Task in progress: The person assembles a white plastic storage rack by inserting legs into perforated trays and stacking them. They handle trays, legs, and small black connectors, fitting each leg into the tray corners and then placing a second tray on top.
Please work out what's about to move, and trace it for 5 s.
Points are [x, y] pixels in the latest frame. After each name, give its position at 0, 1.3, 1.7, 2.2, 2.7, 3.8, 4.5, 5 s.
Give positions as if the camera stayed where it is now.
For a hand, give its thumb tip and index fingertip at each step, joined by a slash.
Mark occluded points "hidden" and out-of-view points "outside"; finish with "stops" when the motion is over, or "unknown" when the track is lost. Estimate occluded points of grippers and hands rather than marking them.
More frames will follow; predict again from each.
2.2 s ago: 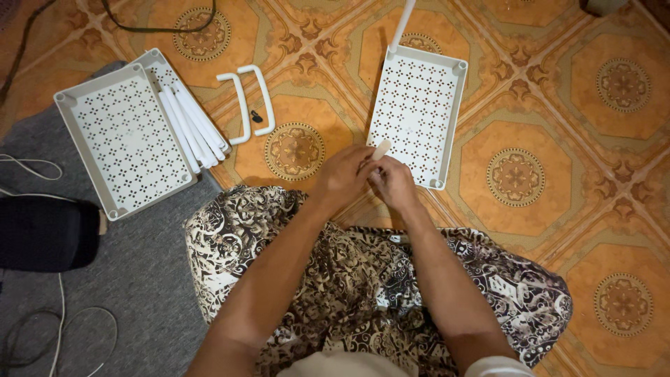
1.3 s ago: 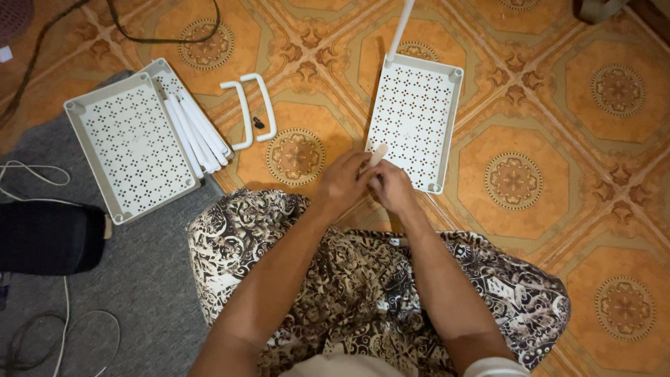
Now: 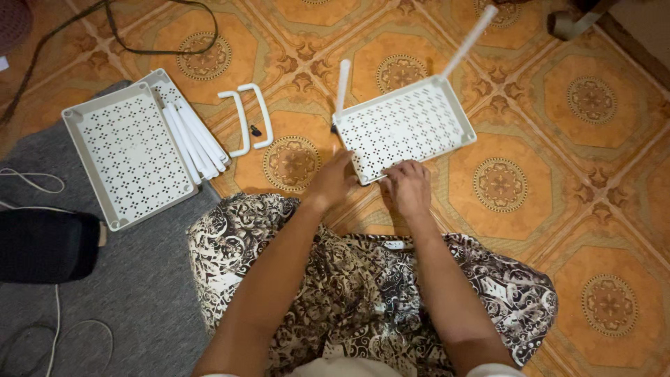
white perforated tray with wheels: [404, 128] [381, 170] [381, 170] [381, 170] [381, 170] [411, 151] stops
white plastic leg: [342, 86] [374, 83] stops
white plastic leg: hidden hidden [172, 157] [174, 159] [248, 113] [391, 153] [357, 156] [359, 154]
left hand: [354, 177]/[352, 152] [181, 168]/[165, 152] [178, 186]/[166, 184] [186, 181]/[174, 186] [212, 169]/[208, 160] [339, 177]/[348, 163] [341, 174]/[348, 164] [345, 175]/[350, 161]
right hand: [385, 181]/[384, 173] [263, 177]/[266, 166] [199, 180]/[196, 168] [193, 177]/[190, 168] [226, 149]/[222, 148] [359, 168]/[361, 161] [351, 171]/[349, 164] [349, 172]/[349, 168]

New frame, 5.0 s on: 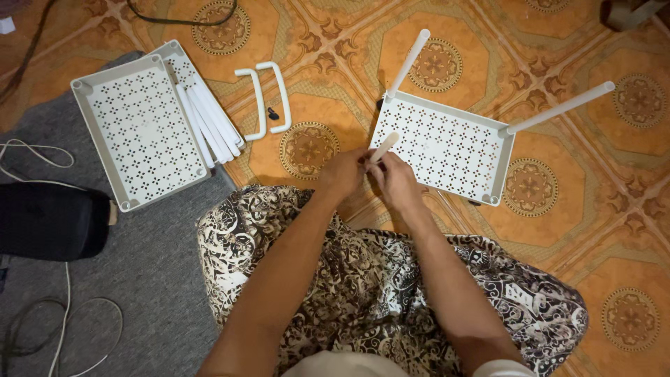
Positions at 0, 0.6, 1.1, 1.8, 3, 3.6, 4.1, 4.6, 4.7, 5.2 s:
white perforated tray with wheels: [444, 147] [446, 150] [432, 141] [413, 113] [431, 120] [421, 133] stops
white plastic leg: [408, 63] [408, 63] [410, 47] [403, 19] [518, 37] [500, 60] stops
white plastic leg: [383, 148] [384, 148] [369, 124] [342, 69] [429, 19] [421, 34] stops
left hand: [365, 168]/[371, 153] [370, 167]/[370, 155] [363, 153]/[355, 136] [391, 178]/[388, 155] [383, 165]/[385, 145] [183, 125]/[173, 117] [207, 167]/[190, 150] [223, 169]/[213, 152] stops
right hand: [370, 166]/[370, 161] [371, 167]/[373, 159] [433, 173]/[432, 162] [419, 174]/[418, 165] [388, 183]/[397, 171] [272, 161]/[270, 142] [211, 149]/[217, 131] [216, 152]/[222, 135] [219, 149]/[225, 137] [232, 149]/[231, 133]

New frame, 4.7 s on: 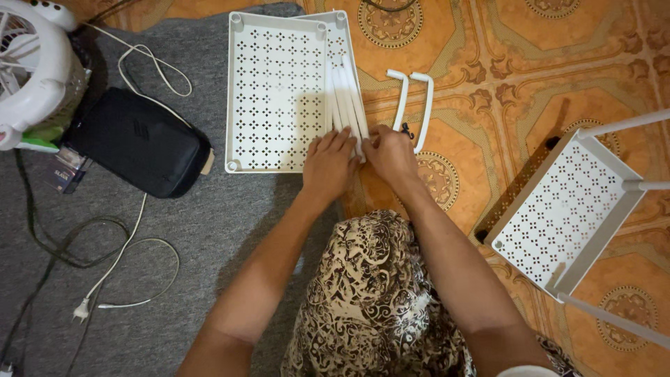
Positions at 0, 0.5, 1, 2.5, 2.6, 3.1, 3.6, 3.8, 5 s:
white perforated tray with wheels: [565, 213] [565, 213] [565, 213] [589, 215] [590, 217] [581, 209] [582, 210] [583, 211] [589, 214]
white plastic leg: [356, 103] [362, 106] [466, 110] [559, 235] [562, 235] [555, 239] [549, 238] stops
left hand: [358, 161]/[354, 140] [358, 158]/[354, 138] [478, 141]/[466, 131] [552, 249]/[557, 237] [549, 250]/[557, 238] [539, 250]/[542, 241] [536, 247]/[529, 238] [538, 248]/[534, 234] [552, 260]/[551, 235]
right hand: [365, 141]/[373, 131] [379, 147]/[382, 130] [462, 180]/[463, 155] [516, 246]/[514, 237] [517, 246]/[516, 236] [513, 245]/[517, 238] [511, 245]/[512, 237] [510, 245]/[514, 237] [502, 246]/[506, 237]

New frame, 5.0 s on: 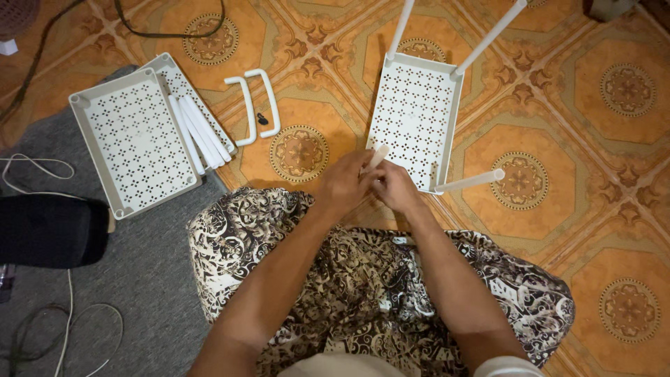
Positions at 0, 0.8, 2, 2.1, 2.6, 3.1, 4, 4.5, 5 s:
white perforated tray with wheels: [415, 121] [411, 123] [384, 124] [384, 126] [381, 128] [347, 141] stops
white plastic leg: [490, 37] [490, 37] [487, 95] [486, 94] [477, 76] [461, 94] stops
white plastic leg: [401, 28] [401, 28] [352, 28] [349, 30] [329, 45] [318, 52] stops
white plastic leg: [377, 158] [377, 160] [305, 98] [304, 101] [306, 126] [297, 142] stops
white perforated tray: [135, 142] [135, 142] [135, 142] [135, 142] [135, 142] [135, 142] [130, 156] [116, 155] [97, 108]
left hand: [379, 173]/[368, 153] [377, 172]/[366, 163] [380, 196]/[391, 172] [379, 199]/[391, 174] [389, 190]/[394, 162] [252, 185]/[250, 177] [111, 220]/[100, 219] [98, 225]/[106, 224] [23, 214]/[35, 203]
right hand: [373, 181]/[372, 173] [372, 189]/[368, 182] [424, 193]/[432, 175] [425, 192]/[435, 175] [429, 187]/[438, 189] [319, 197]/[317, 179] [172, 200]/[164, 189] [154, 200]/[151, 190] [138, 158]/[149, 98]

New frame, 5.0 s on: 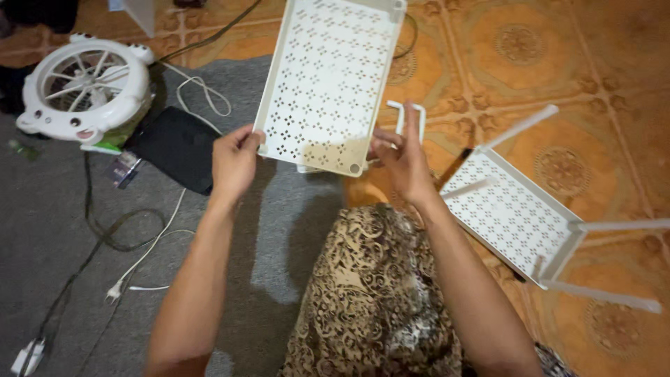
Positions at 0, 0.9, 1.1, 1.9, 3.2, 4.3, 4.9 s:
white perforated tray: [330, 82] [640, 173] [630, 188] [634, 198] [621, 195] [583, 179] [587, 180]
left hand: [259, 134]/[264, 129] [514, 160]/[517, 151] [503, 179]/[495, 159] [516, 180]/[512, 169] [520, 167]/[521, 151] [649, 303]/[667, 287] outside
right hand: [376, 141]/[407, 102] [650, 224]/[664, 220] [636, 225]/[647, 221] [609, 231]/[628, 232] [605, 230]/[624, 233] [662, 309]/outside [660, 315]/outside

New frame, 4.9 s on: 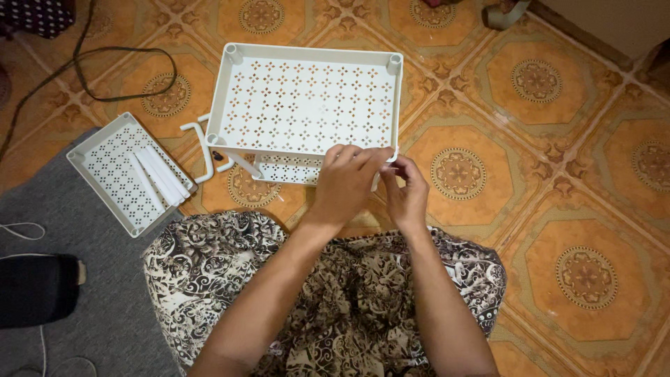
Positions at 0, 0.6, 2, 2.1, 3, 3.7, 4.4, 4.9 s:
white perforated tray with wheels: [288, 170] [288, 170] [367, 180] [362, 184] [299, 174] [299, 174] [297, 179] [357, 163]
white plastic leg: hidden hidden [398, 162] [402, 169] [357, 193] [358, 195] hidden hidden
white plastic leg: [243, 163] [243, 163] [289, 134] hidden hidden hidden hidden hidden
white perforated tray: [306, 102] [307, 102] [335, 93] [346, 89] [340, 86] [345, 88] [335, 88] [332, 94]
left hand: [373, 170]/[389, 149] [373, 169]/[387, 154] [351, 180]/[365, 168] [338, 182]/[354, 170] [351, 175]/[364, 159] [354, 184]/[368, 166] [373, 171]/[363, 152] [318, 173]/[325, 163]
right hand: [385, 167]/[387, 156] [383, 172]/[384, 157] [414, 156]/[427, 141] [413, 156]/[425, 140] [361, 176]/[365, 167] [363, 182]/[364, 172] [348, 188]/[351, 181] [379, 165]/[377, 156]

